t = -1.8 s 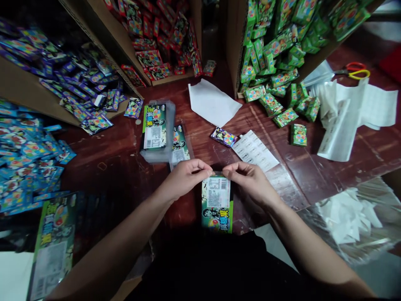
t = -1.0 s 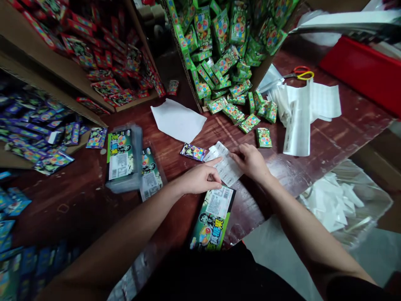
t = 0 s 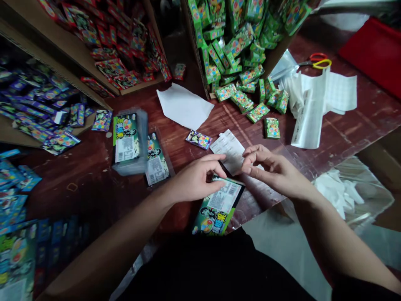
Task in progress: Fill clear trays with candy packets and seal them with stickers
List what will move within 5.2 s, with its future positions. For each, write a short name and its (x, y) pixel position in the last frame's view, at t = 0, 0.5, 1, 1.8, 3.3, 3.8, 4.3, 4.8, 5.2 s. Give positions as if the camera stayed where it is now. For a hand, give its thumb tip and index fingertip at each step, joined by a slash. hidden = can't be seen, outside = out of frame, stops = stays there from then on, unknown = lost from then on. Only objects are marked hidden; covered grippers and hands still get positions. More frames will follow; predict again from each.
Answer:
clear candy tray with green printed card: (217, 207) (210, 211) (187, 182) (189, 214) (184, 230) (186, 232) (135, 255) outside outside
clear candy tray with green printed card: (127, 138) (127, 138) (127, 138) (127, 138) (127, 138) (127, 138) (127, 138) (127, 138) (149, 161)
left hand: (222, 183)/(224, 180) (214, 185)/(215, 178) (171, 173)/(162, 152) (193, 210)/(180, 176) (179, 209)/(179, 201) (184, 204)/(185, 197) (121, 222)/(126, 210) outside (83, 206)/(99, 192)
right hand: (244, 171)/(243, 173) (223, 182)/(224, 173) (232, 178)/(259, 144) (204, 184)/(220, 168) (198, 200)/(207, 157) (187, 200)/(174, 171) (146, 212)/(127, 186) (9, 238)/(11, 198) (158, 196)/(146, 194)

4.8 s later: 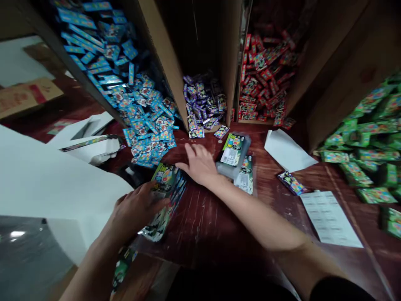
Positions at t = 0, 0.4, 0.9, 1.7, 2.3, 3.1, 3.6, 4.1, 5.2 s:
clear candy tray with green printed card: (160, 199) (157, 189) stops
clear candy tray with green printed card: (233, 150) (241, 168) (251, 219) (260, 226) (266, 223) (265, 214) stops
small white sticker sheet: (330, 218) (330, 218) (330, 218) (330, 218) (330, 218) (335, 198) (354, 211) stops
purple candy packet: (292, 183) (292, 183) (292, 183) (292, 183) (292, 183) (292, 183) (295, 195) (360, 270) (321, 236)
blue candy packet: hidden hidden hidden hidden hidden hidden (281, 190) (344, 242) (308, 230)
green candy packet: (392, 222) (392, 222) (392, 222) (392, 222) (392, 222) (392, 222) (392, 222) (392, 222) outside
left hand: (166, 198)/(155, 182) (232, 174)/(229, 171) (277, 206)/(273, 208) (285, 239)/(281, 230) (267, 211)/(255, 207) unknown
right hand: (181, 166)/(189, 148) (255, 199)/(244, 191) (276, 196)/(274, 188) (292, 221)/(287, 218) (272, 206)/(273, 206) (324, 209)/(341, 185) (305, 206)/(290, 182) (366, 291)/(364, 244) outside

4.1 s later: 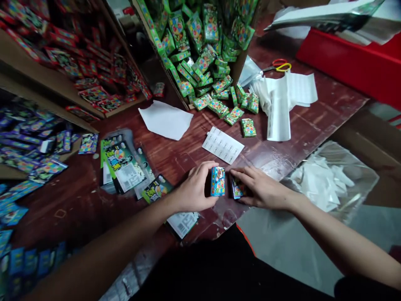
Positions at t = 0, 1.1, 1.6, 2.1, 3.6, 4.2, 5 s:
clear candy tray with green printed card: (170, 207) (170, 207) (170, 207) (170, 207) (171, 216) (162, 233) (158, 224)
purple candy packet: (237, 186) (213, 184) (215, 184) (215, 184) (215, 184) (210, 187) (210, 198)
blue candy packet: (217, 181) (203, 189) (201, 187) (201, 187) (201, 187) (196, 191) (193, 203)
green candy packet: (249, 128) (245, 126) (246, 146) (249, 168) (256, 179) stops
red candy packet: hidden hidden hidden (179, 135) (229, 181) hidden hidden
right hand: (241, 199)/(229, 171) (245, 136)/(241, 107) unknown

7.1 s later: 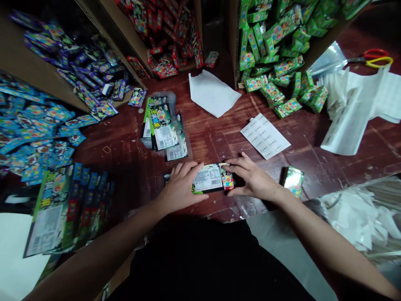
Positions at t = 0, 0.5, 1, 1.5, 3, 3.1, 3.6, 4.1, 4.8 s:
clear candy tray with green printed card: (197, 179) (195, 178) (202, 184) (201, 179) (210, 190) (210, 191) (209, 189) (210, 184) (209, 183)
green candy packet: (293, 181) (289, 180) (242, 188) (233, 176) hidden hidden hidden hidden hidden
left hand: (205, 196)/(204, 165) (204, 192)/(204, 165) (211, 201)/(214, 168) (209, 196)/(207, 164) (201, 158)/(204, 155) (203, 159)/(205, 159) (207, 159)/(206, 157) (237, 140)/(241, 137) (246, 135)/(250, 133)
right hand: (231, 197)/(224, 168) (271, 198)/(284, 158) (247, 206)/(234, 175) (240, 194)/(229, 160) (222, 165)/(220, 157) (220, 164)/(218, 161) (223, 162)/(221, 161) (264, 112)/(265, 112) (264, 115)/(266, 112)

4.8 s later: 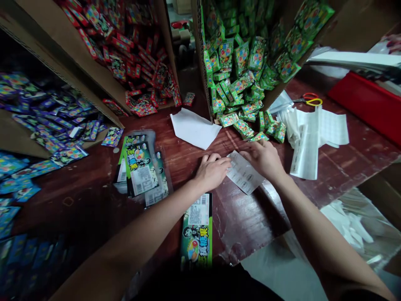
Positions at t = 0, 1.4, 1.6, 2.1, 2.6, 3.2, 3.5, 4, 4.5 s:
clear candy tray with green printed card: (197, 231) (197, 231) (197, 231) (197, 230) (196, 237) (189, 213) (204, 204) (191, 244) (185, 248)
left hand: (228, 171)/(231, 169) (226, 170)/(233, 169) (227, 170)/(232, 169) (194, 194)/(198, 188) (188, 209)/(192, 200) (168, 199)/(166, 181) (172, 220)/(166, 209) (186, 227)/(183, 205) (172, 214)/(173, 207)
right hand: (241, 153)/(243, 149) (239, 156)/(243, 154) (236, 158)/(236, 159) (217, 184)/(218, 185) (195, 206)/(198, 199) unknown

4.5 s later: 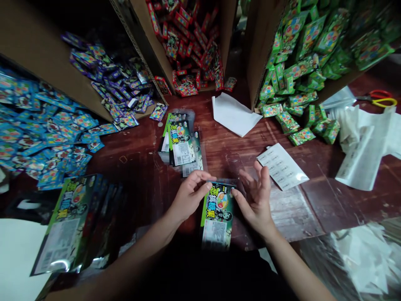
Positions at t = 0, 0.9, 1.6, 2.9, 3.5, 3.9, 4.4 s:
clear candy tray with green printed card: (218, 215) (217, 222) (221, 223) (51, 234) (42, 247) (143, 218) (143, 226)
stack of filled candy trays: (80, 224) (80, 224) (80, 224) (91, 230) (78, 247) (166, 232) (163, 241)
left hand: (211, 183)/(211, 177) (217, 192)/(217, 189) (222, 197)/(222, 190) (17, 293)/(34, 279) outside/(29, 291) (130, 246)/(150, 238) (113, 256)/(146, 253)
right hand: (237, 192)/(265, 167) (235, 192)/(261, 154) (227, 194)/(225, 164) (58, 198)/(75, 193) (55, 198)/(91, 202) (160, 205)/(154, 202) (178, 235)/(129, 230)

